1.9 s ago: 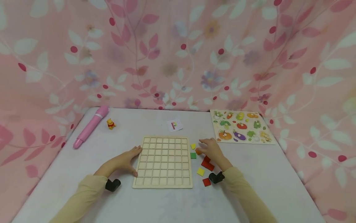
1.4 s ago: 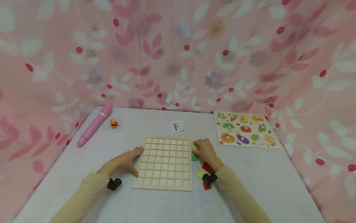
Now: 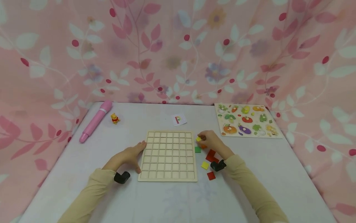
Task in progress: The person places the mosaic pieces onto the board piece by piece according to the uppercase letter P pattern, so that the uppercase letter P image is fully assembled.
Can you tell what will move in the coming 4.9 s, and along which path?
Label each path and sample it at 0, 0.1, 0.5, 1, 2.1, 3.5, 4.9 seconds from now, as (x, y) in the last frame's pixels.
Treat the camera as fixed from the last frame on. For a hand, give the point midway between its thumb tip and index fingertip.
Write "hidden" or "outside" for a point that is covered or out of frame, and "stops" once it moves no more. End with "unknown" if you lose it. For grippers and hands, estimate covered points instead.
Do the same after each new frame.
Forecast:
wooden grid board: (169, 155) (169, 155) (169, 155) hidden (177, 154) stops
yellow mosaic piece: (199, 139) (199, 139) (198, 137) (195, 137) (194, 139) (189, 140) (190, 139)
right hand: (196, 140) (196, 140) (196, 138) (194, 137) (192, 139) (186, 139) (192, 135)

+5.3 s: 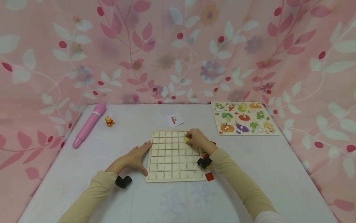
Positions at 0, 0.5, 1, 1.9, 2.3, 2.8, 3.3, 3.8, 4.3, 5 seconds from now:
right hand: (184, 140) (186, 139) (183, 138) (178, 141) (184, 136) (198, 136) (199, 142) (200, 144) (201, 145) (198, 143)

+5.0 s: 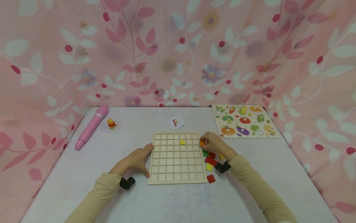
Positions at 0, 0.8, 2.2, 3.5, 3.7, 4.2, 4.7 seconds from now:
orange square tile: (202, 143) (190, 137) (178, 141) stops
right hand: (199, 144) (188, 138) (175, 143) (178, 141) (182, 136) (197, 131) (208, 135)

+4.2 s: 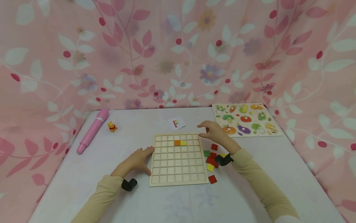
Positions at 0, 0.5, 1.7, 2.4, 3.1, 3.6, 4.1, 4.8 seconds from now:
red square tile: (214, 147) (214, 147) (214, 147) (214, 147) (209, 142) (199, 136) (187, 135) (177, 135)
right hand: (197, 131) (207, 135) (211, 145) (213, 149) (208, 144) (198, 138) (186, 136) (176, 137)

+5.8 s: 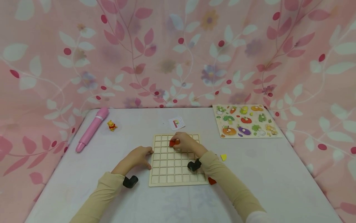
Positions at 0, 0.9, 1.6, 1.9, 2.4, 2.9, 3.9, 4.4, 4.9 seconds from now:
red square tile: (213, 157) (213, 157) (213, 157) (213, 157) (213, 157) (213, 157) (215, 155) (212, 151) (202, 148)
right hand: (170, 144) (169, 144) (183, 142) (192, 141) (202, 145) (206, 152) (213, 158) (210, 154) (199, 150)

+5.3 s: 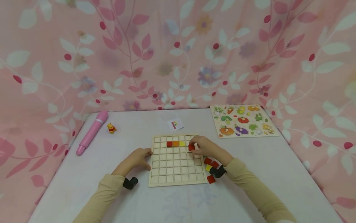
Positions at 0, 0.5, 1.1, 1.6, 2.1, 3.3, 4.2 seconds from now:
red square tile: (191, 147) (180, 149) (172, 150) stops
right hand: (188, 149) (177, 150) (169, 151) (167, 151) (168, 150) (190, 143) (212, 167)

